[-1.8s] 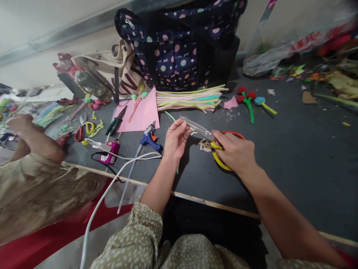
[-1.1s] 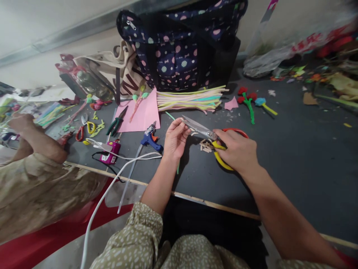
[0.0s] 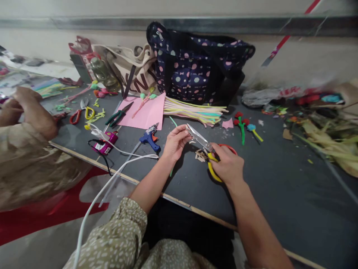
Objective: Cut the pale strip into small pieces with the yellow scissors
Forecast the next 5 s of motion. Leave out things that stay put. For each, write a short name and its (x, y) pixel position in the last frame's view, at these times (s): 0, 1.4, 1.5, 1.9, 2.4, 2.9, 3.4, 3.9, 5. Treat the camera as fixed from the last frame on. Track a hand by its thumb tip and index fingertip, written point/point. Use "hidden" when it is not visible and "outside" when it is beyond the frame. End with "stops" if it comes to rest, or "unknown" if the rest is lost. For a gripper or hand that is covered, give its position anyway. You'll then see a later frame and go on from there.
yellow and red handled scissors: (210, 150) (217, 146) (216, 146) (213, 147) (214, 148) (212, 148) stops

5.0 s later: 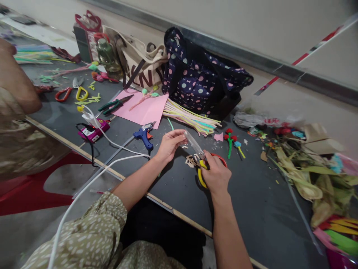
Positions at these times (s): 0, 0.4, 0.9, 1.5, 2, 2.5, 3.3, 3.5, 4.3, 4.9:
yellow and red handled scissors: (202, 157) (202, 157) (208, 155) (208, 154) (211, 155) (212, 155) (214, 154) (211, 153) (205, 158) (203, 158)
small pale strip piece: (185, 133) (185, 133) (186, 133) (185, 131) (184, 130) (184, 129) (199, 154) (200, 156) (186, 133) (185, 133)
left hand: (186, 136)/(185, 132) (186, 136)/(185, 133) (187, 136)/(186, 132) (185, 134)/(185, 130) (186, 145)/(196, 129) (185, 133)/(185, 128) (196, 156)/(201, 142) (197, 158)/(203, 145) (188, 136)/(187, 133) (188, 136)/(185, 134)
right hand: (206, 162)/(204, 151) (206, 161)/(205, 151) (207, 162)/(209, 150) (207, 162)/(209, 150) (211, 163)/(212, 149) (211, 162)/(214, 149) (204, 157)/(210, 149) (204, 157)/(208, 150) (203, 161)/(206, 150) (204, 160)/(204, 150)

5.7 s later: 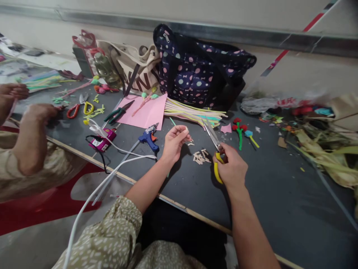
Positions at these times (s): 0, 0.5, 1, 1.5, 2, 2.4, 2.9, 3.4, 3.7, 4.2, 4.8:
yellow and red handled scissors: (219, 150) (222, 148) (221, 148) (224, 147) (223, 147) (221, 149) (218, 146) (217, 148) (212, 150) (207, 153) (207, 154)
small pale strip piece: (187, 129) (182, 126) (189, 138) hidden hidden hidden hidden hidden hidden hidden hidden
small pale strip piece: hidden hidden hidden hidden (197, 155) (200, 152) (202, 150) (193, 133) (188, 129) (185, 128) (185, 128)
left hand: (189, 131)/(186, 129) (184, 129)/(182, 124) (189, 142)/(191, 137) (195, 144)/(196, 144) (196, 156)/(198, 156) (200, 152)/(198, 152) (204, 152)/(200, 152) (195, 137)/(192, 135) (189, 132)/(189, 129) stops
right hand: (217, 155)/(218, 144) (219, 155)/(221, 144) (220, 154)/(221, 145) (222, 154)/(223, 145) (221, 154)/(222, 144) (217, 152)/(220, 144) (214, 149)/(218, 142) (212, 152)/(217, 142) (209, 157)/(212, 145) (206, 159)/(208, 146) (206, 158)/(208, 146)

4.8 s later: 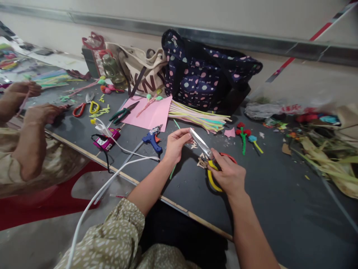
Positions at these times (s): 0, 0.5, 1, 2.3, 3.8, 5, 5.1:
left hand: (193, 134)/(193, 130) (192, 134)/(192, 130) (193, 134)/(192, 131) (190, 137)/(189, 119) (190, 132)/(187, 128) stops
right hand: (209, 161)/(212, 149) (210, 162)/(213, 149) (210, 162)/(213, 150) (213, 156)/(217, 144) (211, 161)/(214, 149) (207, 162)/(209, 150) (207, 162)/(209, 150)

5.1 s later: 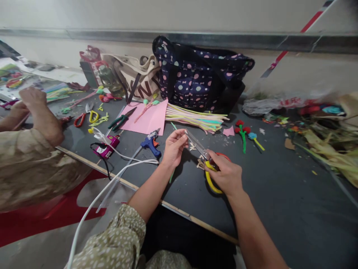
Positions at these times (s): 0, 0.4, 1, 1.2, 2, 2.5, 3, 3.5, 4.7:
yellow and red handled scissors: (208, 158) (208, 157) (208, 157) (208, 157) (214, 151) (212, 153) (209, 155) stops
right hand: (207, 163)/(207, 151) (206, 162)/(208, 150) (206, 161)/(209, 150) (206, 161)/(209, 151) (214, 158)/(218, 145) (211, 159)/(214, 146) (207, 161)/(211, 149) stops

